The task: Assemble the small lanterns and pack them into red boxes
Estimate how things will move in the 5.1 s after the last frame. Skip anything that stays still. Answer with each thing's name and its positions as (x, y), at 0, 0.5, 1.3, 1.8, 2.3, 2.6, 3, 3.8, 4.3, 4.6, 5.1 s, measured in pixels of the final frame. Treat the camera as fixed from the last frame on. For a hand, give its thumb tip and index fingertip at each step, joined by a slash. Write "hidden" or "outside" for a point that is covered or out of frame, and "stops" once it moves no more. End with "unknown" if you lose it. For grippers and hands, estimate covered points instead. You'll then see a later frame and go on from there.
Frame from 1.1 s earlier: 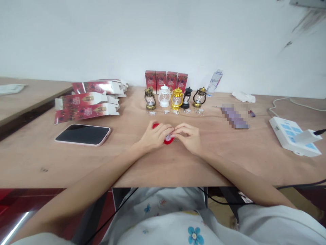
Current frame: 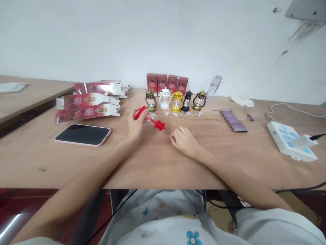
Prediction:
red mini lantern: (150, 119) (156, 124) (159, 127) (160, 126) (162, 125) (161, 124) (162, 126) (161, 124) (166, 124) (169, 129) (172, 129)
left hand: (147, 110)/(144, 110) (150, 123)/(149, 117) (150, 127)/(151, 117) (152, 126)/(151, 116) (156, 118)/(155, 116) (155, 118)/(154, 115) (157, 120)/(156, 116) (154, 118)/(151, 114) (165, 125)/(158, 118) (172, 137)/(168, 125) (174, 141)/(170, 121)
right hand: (172, 137)/(172, 140) (183, 123)/(182, 127) (180, 125)/(181, 128) (180, 124)/(182, 128) (181, 124)/(182, 127) (180, 125)/(181, 129) (179, 126)/(180, 130) (176, 127)/(179, 130) (187, 119)/(190, 119) (176, 137)/(171, 138) (172, 135)/(174, 125)

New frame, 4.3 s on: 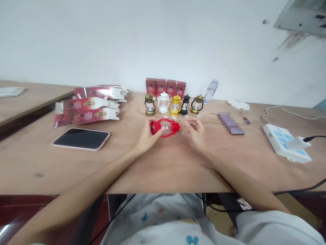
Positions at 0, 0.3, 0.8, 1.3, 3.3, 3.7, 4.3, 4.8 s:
red mini lantern: (165, 128) (168, 132) (170, 132) (191, 120) (192, 117) stops
red cardboard lantern box: (84, 104) (84, 104) (84, 104) (82, 105) (122, 125) (122, 125) (125, 122) (152, 121)
left hand: (164, 129)/(157, 122) (171, 140)/(167, 129) (172, 144)/(169, 124) (117, 119)/(115, 112) unknown
right hand: (185, 122)/(188, 122) (175, 140)/(169, 141) (171, 138)/(172, 128) (187, 122)/(195, 117) unknown

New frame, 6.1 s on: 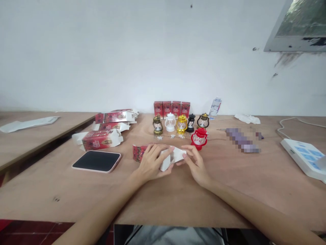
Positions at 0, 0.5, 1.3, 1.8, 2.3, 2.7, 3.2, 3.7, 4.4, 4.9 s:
red mini lantern: (199, 139) (199, 139) (199, 139) (199, 139) (199, 139) (199, 139) (198, 138) (173, 132) (171, 141) (172, 142)
red cardboard lantern box: (158, 155) (159, 157) (159, 158) (159, 158) (164, 163) (167, 145) (169, 152) (172, 155) (174, 157) (175, 155)
left hand: (171, 163)/(174, 152) (171, 165)/(171, 160) (171, 166)/(173, 161) (173, 167)/(175, 161) (176, 184)/(178, 173) (168, 152)/(155, 129) (171, 164)/(164, 133) (172, 163)/(169, 139) (175, 163)/(160, 139) (175, 165)/(161, 139)
right hand: (183, 154)/(181, 150) (178, 162)/(175, 151) (177, 167)/(177, 156) (176, 165)/(179, 157) (174, 177)/(171, 154) (176, 171)/(165, 166) (195, 138)/(199, 126) (182, 123)/(185, 110) (170, 144)/(167, 128) (174, 142)/(170, 138)

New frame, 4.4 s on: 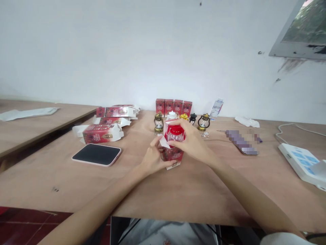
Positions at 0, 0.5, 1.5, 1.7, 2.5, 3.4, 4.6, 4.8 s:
red cardboard lantern box: (173, 154) (175, 153) (178, 157) (176, 156) (175, 156) (199, 103) (195, 109) (195, 109)
left hand: (175, 161)/(161, 136) (174, 162)/(162, 135) (176, 169)/(177, 145) (175, 166)/(165, 134) (176, 163)/(165, 132) (177, 169)/(176, 151) (204, 173)/(211, 172) (204, 172)/(211, 171)
right hand: (171, 141)/(169, 125) (176, 139)/(171, 136) (180, 139)/(175, 116) (177, 145)/(168, 132) (173, 148)/(165, 136) (198, 105)/(201, 95) unknown

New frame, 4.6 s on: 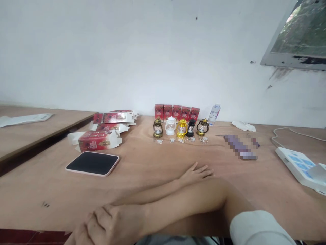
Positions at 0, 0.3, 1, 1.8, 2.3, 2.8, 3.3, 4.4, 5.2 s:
black and gold mini lantern: (202, 127) (202, 127) (202, 127) (202, 127) (202, 127) (203, 126) (179, 156) (166, 151) (170, 155)
small pile of silver button batteries: (204, 140) (204, 140) (204, 140) (204, 140) (204, 140) (204, 140) (204, 140) (189, 160) (191, 158)
left hand: (205, 180)/(213, 178) (206, 179)/(212, 178) (205, 180)/(214, 180) (210, 187)/(216, 178) (189, 180)/(190, 181) (195, 183)/(187, 179) (177, 159)/(185, 150) (168, 154)/(169, 145) (169, 159)/(172, 148)

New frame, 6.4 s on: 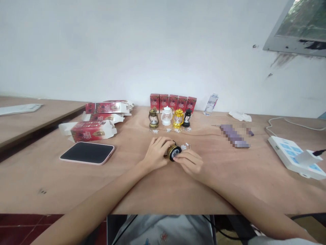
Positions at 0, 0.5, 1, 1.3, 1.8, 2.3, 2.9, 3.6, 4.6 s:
right hand: (179, 159)/(172, 161) (179, 157)/(174, 157) (179, 157)/(174, 158) (183, 155)/(178, 154) (184, 151)/(183, 151) (182, 150)/(185, 150) (184, 147)/(186, 149) (180, 156)/(177, 157) (185, 148)/(185, 149)

